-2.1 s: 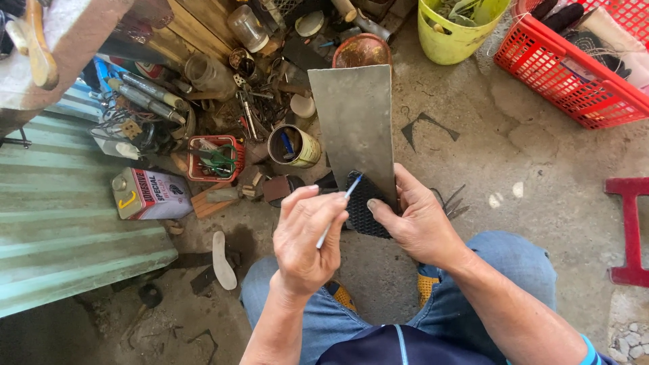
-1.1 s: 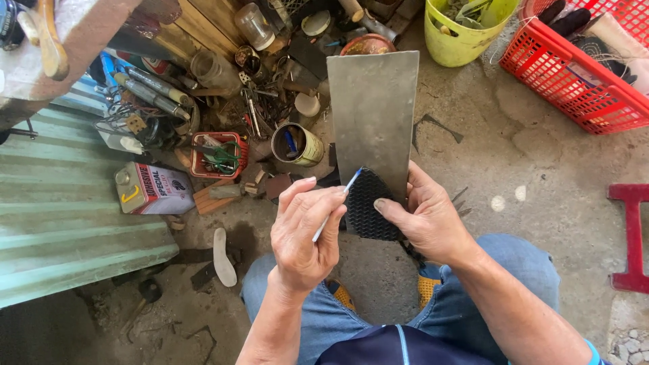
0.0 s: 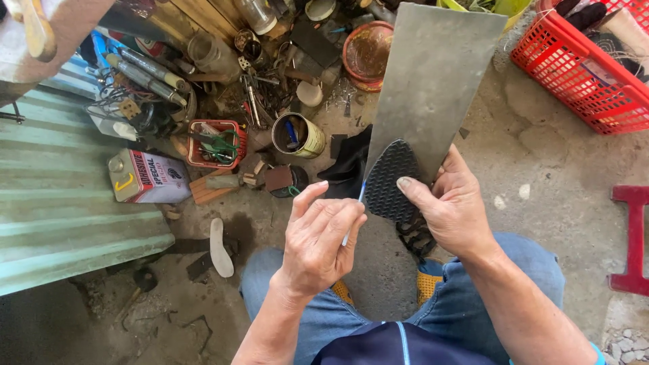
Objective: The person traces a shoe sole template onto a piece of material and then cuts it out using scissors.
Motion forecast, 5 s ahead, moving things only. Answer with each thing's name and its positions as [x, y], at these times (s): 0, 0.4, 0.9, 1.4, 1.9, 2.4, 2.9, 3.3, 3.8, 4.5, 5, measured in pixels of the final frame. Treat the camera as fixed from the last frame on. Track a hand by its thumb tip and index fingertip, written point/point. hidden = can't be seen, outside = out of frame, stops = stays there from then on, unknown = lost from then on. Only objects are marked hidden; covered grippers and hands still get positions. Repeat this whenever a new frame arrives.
gray rubber sheet with traced outline: [430, 96] [445, 89] [449, 87] [434, 93] [435, 94] [459, 118] [465, 115] [467, 113] [461, 112] [457, 112] [450, 112]
black textured sole template: [392, 182] [396, 177] [398, 174] [390, 178] [391, 179] [403, 169] [404, 166] [405, 166] [401, 169] stops
thin white and blue marking pen: [355, 211] [356, 216] [365, 244] [375, 224] [389, 225] [405, 226] [415, 217] [410, 224] [413, 225] [401, 235] [396, 241]
left hand: [364, 216]/[367, 207] [362, 221]/[366, 210] [373, 241]/[373, 239] [379, 230]/[385, 217] [398, 229]/[404, 217] [411, 232]/[416, 223] [422, 221]/[428, 213] [417, 227]/[422, 220] [418, 230]/[428, 221] [402, 234]/[406, 236] [397, 243]/[401, 240]
right hand: [400, 177]/[413, 138] [405, 168]/[423, 132] [408, 169]/[428, 126] [398, 180]/[409, 144] [398, 185]/[406, 161] [412, 166]/[424, 146] [409, 161]/[426, 145] [410, 162]/[429, 146] [407, 168]/[423, 149] [410, 167]/[419, 143] [408, 171]/[417, 146]

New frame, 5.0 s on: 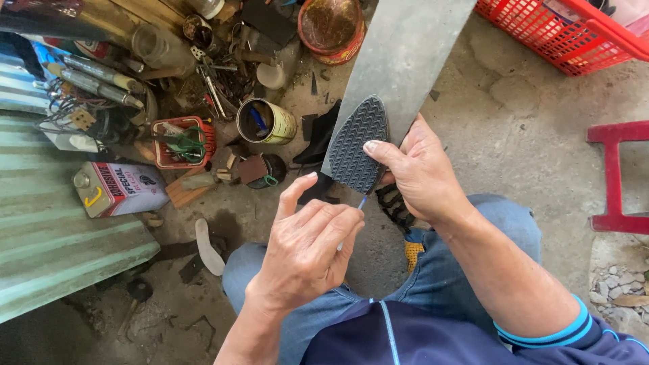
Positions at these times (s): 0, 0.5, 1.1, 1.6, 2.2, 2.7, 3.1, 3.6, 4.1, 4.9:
gray rubber sheet with traced outline: [400, 73] [384, 80] [380, 82] [371, 75] [320, 100] [360, 83] [393, 64] [381, 71] [393, 83] [426, 63]
black textured sole template: [359, 146] [352, 152] [350, 152] [355, 152] [341, 171] [347, 173] [369, 154] [349, 151] [263, 140] hidden
thin white and blue marking pen: [354, 218] [354, 211] [353, 204] [318, 227] [324, 204] [263, 196] [248, 230] [312, 197] [247, 186] [43, 64]
left hand: [354, 221]/[360, 217] [359, 204]/[364, 203] [356, 201]/[361, 194] [324, 226]/[330, 226] [330, 201]/[335, 199] [265, 200]/[269, 192] [247, 232]/[266, 215] [349, 190]/[294, 148] [282, 175]/[228, 137] [267, 150]/[285, 160]
right hand: [366, 142]/[372, 115] [360, 151]/[361, 123] [358, 151]/[360, 128] [361, 150]/[360, 117] [344, 184]/[349, 156] [351, 170]/[355, 131] [370, 158]/[380, 106] [352, 153]/[371, 117] [414, 93]/[391, 93] [439, 89]/[419, 75]

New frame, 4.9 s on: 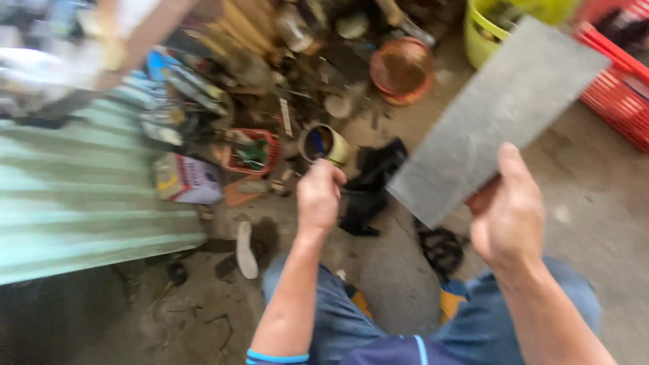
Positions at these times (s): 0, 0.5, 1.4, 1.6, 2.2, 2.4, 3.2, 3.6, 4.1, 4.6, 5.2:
gray rubber sheet with traced outline: [497, 122] [471, 137] [509, 126] [516, 129] [569, 142] [563, 145] [531, 142] [499, 121] [396, 186] [334, 181] [449, 137]
thin white and blue marking pen: [198, 78] outside hidden hidden hidden hidden hidden hidden hidden hidden hidden
large scissors with black wrapped handles: [442, 249] [442, 249] [442, 249] [442, 249] [452, 236] [453, 236] [463, 242] [411, 220] [311, 214] [275, 210] [342, 205]
left hand: [330, 171]/[343, 184] outside [445, 256]/[439, 241] [445, 256]/[439, 238] [436, 246]/[436, 240] [435, 242]/[435, 237] [451, 261]/[444, 258] [429, 247]/[422, 220] [354, 226]/[349, 219] [315, 186]/[316, 195] [389, 224]/[381, 206]
right hand: [507, 147]/[487, 131] [494, 149]/[475, 160] [499, 150]/[485, 161] [513, 161]/[533, 175] [575, 174]/[588, 160] [574, 177]/[587, 165] [536, 179]/[544, 167] [505, 147]/[517, 136] [408, 176]/[416, 162] [382, 186]/[381, 199] [459, 169]/[455, 167]

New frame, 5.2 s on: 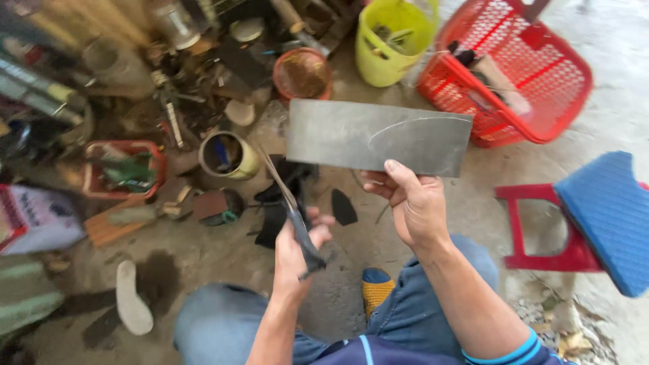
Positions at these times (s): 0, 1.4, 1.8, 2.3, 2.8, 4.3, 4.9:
gray rubber sheet with traced outline: [377, 138] [366, 145] [369, 143] [370, 155] [372, 157] [423, 192] [408, 221]
large scissors with black wrapped handles: [295, 216] [351, 219] [352, 218] [353, 223] [355, 224] [369, 244] [226, 255]
left hand: [330, 228]/[317, 211] [363, 240]/[359, 230] [366, 245]/[358, 225] [366, 248]/[359, 228] [368, 251]/[361, 237] [392, 265]/[395, 259] [251, 256]/[242, 247]
right hand: [389, 167]/[386, 165] [376, 174]/[373, 175] [379, 170]/[375, 168] [378, 177]/[384, 165] [378, 177]/[383, 163] [399, 219]/[397, 210] [408, 238]/[410, 237]

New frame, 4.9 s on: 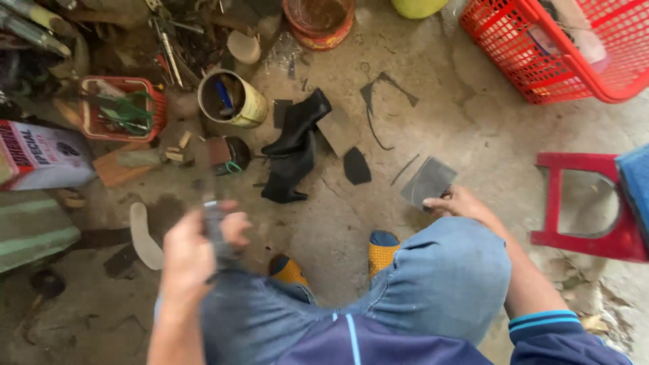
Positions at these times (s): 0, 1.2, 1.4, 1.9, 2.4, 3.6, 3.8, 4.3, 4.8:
gray rubber sheet with traced outline: [428, 184] [423, 189] [423, 189] [423, 189] [416, 193] [533, 155] [527, 164] [521, 187] [521, 181]
large scissors with black wrapped handles: [213, 218] [147, 249] [132, 278] [107, 250] [170, 225] [403, 221] [408, 229] [423, 240] [426, 235]
plain gray rubber offcut: [338, 129] outside hidden hidden hidden hidden hidden hidden hidden
left hand: [244, 218]/[237, 207] [145, 247]/[159, 245] [137, 268]/[154, 261] [136, 253]/[141, 254] [187, 239]/[170, 224] [417, 257]/[407, 225] [421, 258]/[414, 228] [427, 279]/[411, 218] [439, 281]/[415, 215]
right hand: [424, 203]/[427, 202] [298, 40]/[301, 31] [320, 71]/[323, 62] [436, 180]/[456, 181] [419, 194]/[411, 161] [522, 173]/[517, 155] [510, 182]/[516, 158] [504, 203]/[494, 213] [507, 196]/[486, 197]

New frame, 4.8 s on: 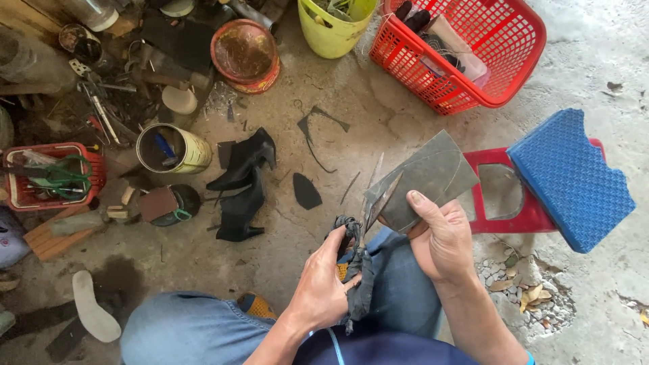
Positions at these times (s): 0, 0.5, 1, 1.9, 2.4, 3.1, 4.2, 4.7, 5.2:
gray rubber sheet with traced outline: [424, 181] [426, 182] [427, 182] [423, 182] [414, 186] [400, 192] [392, 203] [391, 202] [387, 205]
large scissors with black wrapped handles: [361, 241] [363, 240] [364, 240] [356, 248] [353, 246] [345, 244] [341, 249] stops
left hand: [376, 279]/[351, 226] [375, 278]/[350, 224] [377, 277]/[347, 223] [358, 278]/[352, 240] [361, 266]/[350, 258] [347, 267]/[341, 258] [343, 277]/[338, 253] [328, 287]/[334, 250] [346, 278]/[331, 252]
right hand: [413, 195]/[398, 199] [415, 196]/[401, 182] [415, 196]/[402, 183] [406, 197]/[399, 176] [397, 204]/[413, 241] [383, 208]/[371, 197] [377, 213]/[370, 196] [374, 211]/[367, 189] [374, 207]/[369, 194]

